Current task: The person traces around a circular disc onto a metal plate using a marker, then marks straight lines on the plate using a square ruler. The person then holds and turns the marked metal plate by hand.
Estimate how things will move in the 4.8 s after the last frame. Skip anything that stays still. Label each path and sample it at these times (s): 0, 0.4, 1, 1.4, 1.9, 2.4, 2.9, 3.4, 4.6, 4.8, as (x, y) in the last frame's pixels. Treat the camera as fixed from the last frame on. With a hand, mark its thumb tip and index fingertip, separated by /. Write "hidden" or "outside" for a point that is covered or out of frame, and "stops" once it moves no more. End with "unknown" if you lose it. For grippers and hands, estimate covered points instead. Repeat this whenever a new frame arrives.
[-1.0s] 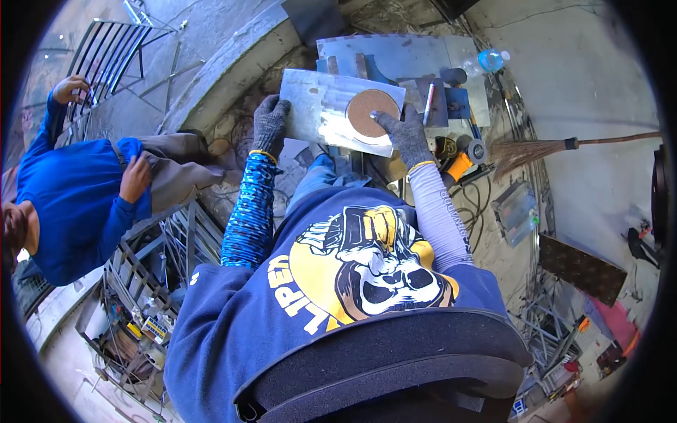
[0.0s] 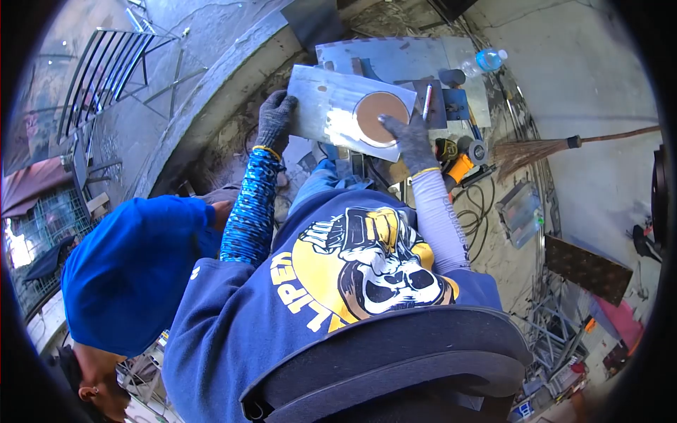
rectangular metal plate with drawn circle: (347, 111) (330, 107) (353, 119) (317, 109) (337, 118) (342, 121) (318, 116) (325, 114) (344, 120) (343, 119)
brown circular disc: (382, 116) (431, 134) (442, 135) (449, 135) (393, 129) (414, 133) (434, 137) (417, 131) hidden hidden
left hand: (293, 99)/(295, 94) (273, 100)/(275, 96) (294, 102)/(296, 98) (261, 100)/(262, 95) (279, 107)/(280, 101) (281, 109)/(282, 103) (263, 109)/(264, 105) (269, 105)/(271, 101) (288, 104)/(290, 100) (291, 105)/(294, 102)
right hand: (388, 119)/(395, 102) (436, 134)/(438, 120) (401, 126)/(400, 112) (449, 137)/(453, 122) (398, 131)/(404, 117) (401, 136)/(402, 118) (437, 137)/(439, 123) (422, 134)/(425, 123) (386, 134)/(385, 123) (383, 134)/(383, 127)

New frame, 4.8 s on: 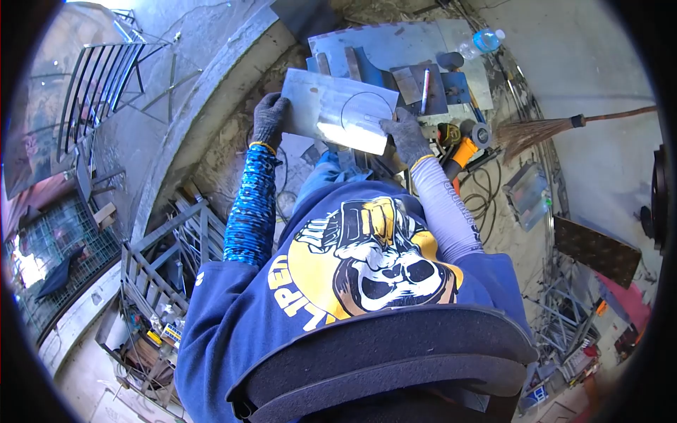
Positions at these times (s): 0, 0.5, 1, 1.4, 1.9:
left hand: (285, 100)/(288, 97) (297, 101)/(285, 91) (334, 117)/(305, 80) (339, 121)/(311, 85) unknown
right hand: (381, 123)/(381, 115) (382, 117)/(389, 108) stops

